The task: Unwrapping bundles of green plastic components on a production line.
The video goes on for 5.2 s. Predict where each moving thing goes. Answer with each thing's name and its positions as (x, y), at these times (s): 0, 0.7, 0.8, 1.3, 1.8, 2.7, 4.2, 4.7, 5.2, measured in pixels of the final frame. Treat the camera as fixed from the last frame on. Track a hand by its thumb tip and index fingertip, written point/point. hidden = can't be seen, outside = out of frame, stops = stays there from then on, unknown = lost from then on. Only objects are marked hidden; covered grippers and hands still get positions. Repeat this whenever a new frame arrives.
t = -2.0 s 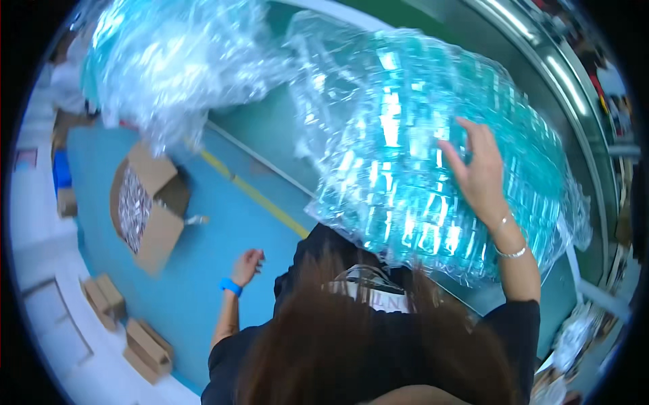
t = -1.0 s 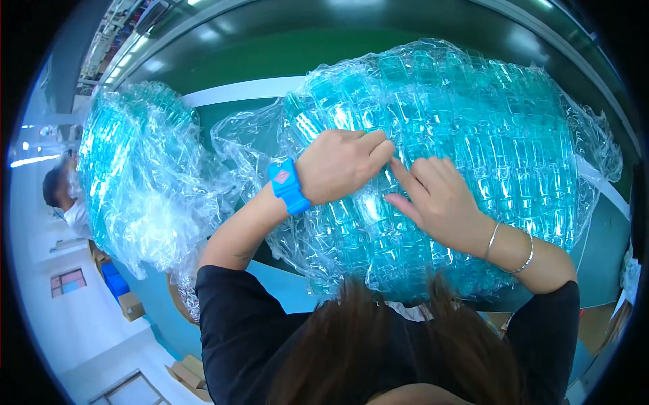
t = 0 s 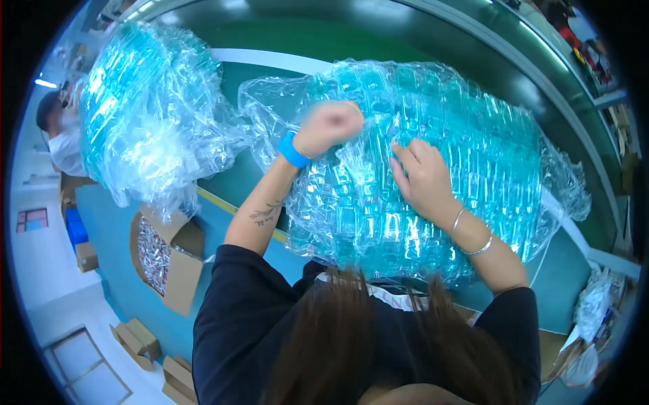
clear plastic wrap around a bundle of green components: (411, 167) (420, 168) (422, 170) (424, 172) (431, 167) (422, 164) (426, 167) (427, 161) (433, 173)
left hand: (359, 127)/(345, 135) (362, 141)/(367, 135) (368, 150)/(373, 142) (387, 148)/(374, 143) (370, 139)/(363, 146) (295, 163)/(293, 174) (370, 120)/(365, 119) (337, 90)/(339, 99) (380, 111)/(383, 107)
right hand: (397, 163)/(396, 148) (377, 180)/(378, 154) (366, 199)/(371, 173) (389, 183)/(399, 167) (396, 118)/(419, 120) (406, 125)/(417, 127) (399, 130)/(413, 117) (399, 132)/(409, 115) (394, 116)/(409, 112)

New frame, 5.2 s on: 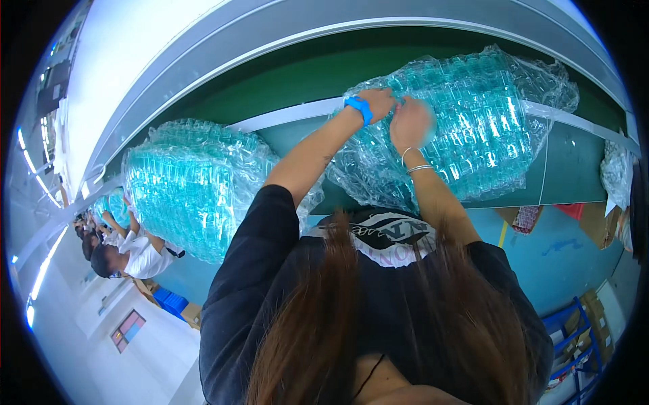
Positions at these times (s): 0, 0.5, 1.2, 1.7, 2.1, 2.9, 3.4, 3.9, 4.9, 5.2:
left hand: (387, 109)/(387, 103) (365, 102)/(365, 102) (379, 104)/(369, 102) (357, 113)/(356, 115) (338, 132)/(339, 133) (322, 137)/(330, 133) (383, 166)/(381, 168) (358, 164)/(352, 162) (364, 100)/(366, 94) (355, 84)/(351, 79)
right hand: (399, 107)/(407, 98) (399, 106)/(406, 99) (390, 87)/(400, 81) (392, 86)/(394, 76) (391, 85)/(394, 75) (382, 104)/(390, 92) (379, 120)/(386, 105) (385, 115)/(388, 104) (376, 132)/(377, 112) (377, 133)/(378, 111)

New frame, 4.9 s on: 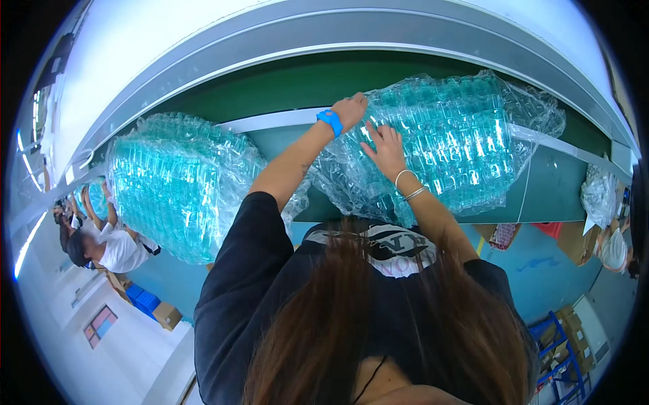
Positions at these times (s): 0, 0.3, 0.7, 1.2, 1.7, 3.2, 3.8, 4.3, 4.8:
left hand: (357, 111)/(359, 106) (350, 95)/(346, 89) (356, 112)/(346, 105) (356, 113)/(355, 111) (345, 113)/(344, 114) (374, 109)/(355, 101) (371, 127)/(354, 107) (318, 124)/(321, 116) (375, 171)/(377, 154)
right hand: (365, 144)/(369, 124) (366, 145)/(370, 123) (371, 136)/(371, 122) (367, 104)/(365, 102) (365, 95)/(366, 95) (365, 88)/(365, 89) (362, 62)/(357, 56) (397, 98)/(397, 95) (381, 166)/(375, 167)

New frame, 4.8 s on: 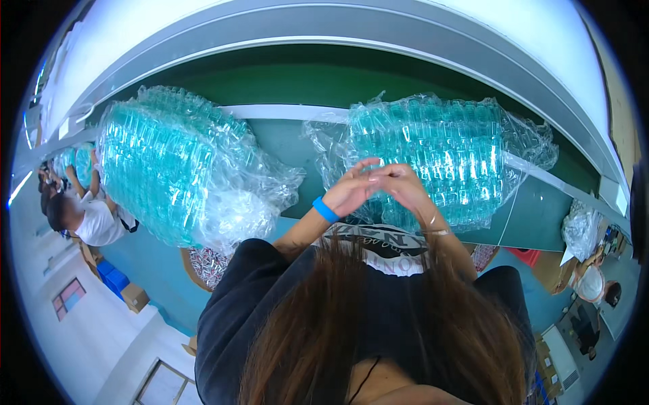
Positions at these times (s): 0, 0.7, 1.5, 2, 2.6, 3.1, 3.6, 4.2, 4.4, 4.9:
clear plastic wrap around a bundle of green components: (424, 160) (423, 163) (423, 161) (433, 163) (453, 165) (452, 165) (412, 165) (422, 161) stops
left hand: (372, 177)/(375, 161) (373, 133)/(360, 111) (366, 113)/(364, 112) (360, 137)/(351, 117) (352, 125)/(349, 116) (350, 130)/(352, 119) (348, 137)/(352, 129) (377, 118)/(365, 122) (376, 114)/(365, 117) (360, 115)/(356, 120)
right hand: (378, 174)/(372, 173) (384, 132)/(391, 131) (367, 138)/(381, 114) (367, 130)/(377, 110) (354, 127)/(362, 106) (357, 88)/(368, 95) (442, 79)/(435, 76) (433, 119)/(423, 117) (411, 115)/(408, 112) (383, 120)/(394, 112)

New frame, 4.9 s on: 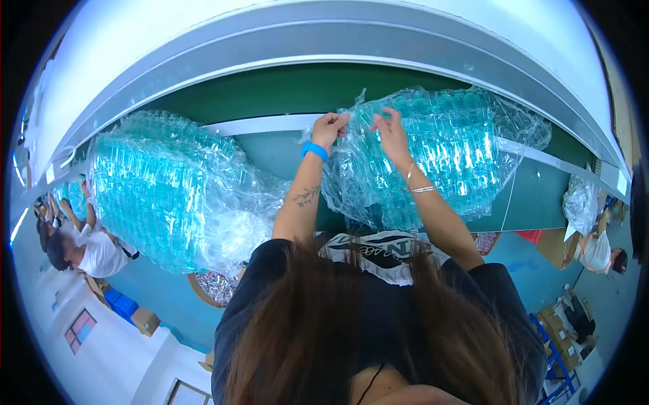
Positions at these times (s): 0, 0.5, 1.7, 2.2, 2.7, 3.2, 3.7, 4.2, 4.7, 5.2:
left hand: (348, 116)/(345, 121) (337, 109)/(340, 116) (348, 119)/(351, 111) (346, 119)/(348, 114) (351, 120)/(350, 112) (357, 118)/(348, 106) (360, 151)/(333, 135) (356, 175)/(349, 167) (379, 204)/(372, 204) (371, 204)/(369, 205)
right hand: (373, 119)/(383, 110) (350, 129)/(364, 111) (377, 117)/(376, 113) (454, 65)/(439, 66) (375, 116)/(381, 105) (384, 122)/(386, 118) (442, 239)/(438, 241) (401, 222)/(407, 218) (376, 222)/(377, 221) (379, 201)/(391, 198)

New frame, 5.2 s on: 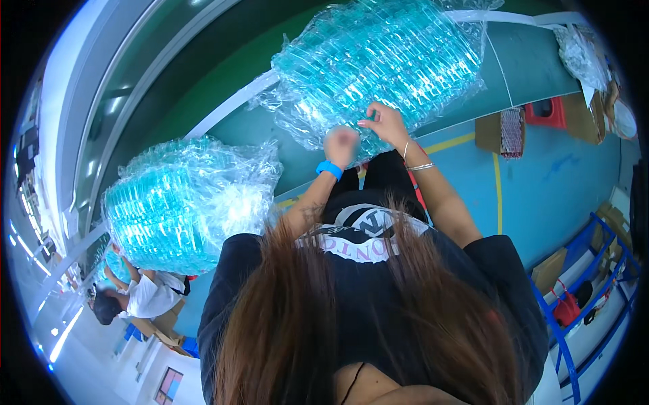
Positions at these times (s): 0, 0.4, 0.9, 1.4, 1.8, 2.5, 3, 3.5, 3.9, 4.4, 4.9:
clear plastic wrap around a bundle of green components: (373, 73) (375, 76) (370, 74) (370, 74) (365, 77) (365, 67) (368, 67) (374, 68) (369, 68) (367, 71) (359, 78)
left hand: (357, 133)/(356, 135) (375, 155)/(381, 135) (376, 161)/(379, 157) (329, 108)/(314, 105) (340, 86)/(335, 77) (351, 91)/(335, 91) (351, 88)/(340, 87) (338, 107)/(333, 97) (336, 100)/(329, 102) (343, 124)/(321, 114) (322, 134)/(290, 132)
right hand: (361, 125)/(372, 117) (388, 120)/(390, 107) (379, 124)/(398, 100) (373, 127)/(387, 104) (352, 89)/(357, 80) (364, 79)/(361, 83) (372, 75)/(368, 77) (388, 62)/(383, 65) (371, 75)/(370, 77) (342, 129)/(343, 107) (331, 136)/(324, 121)

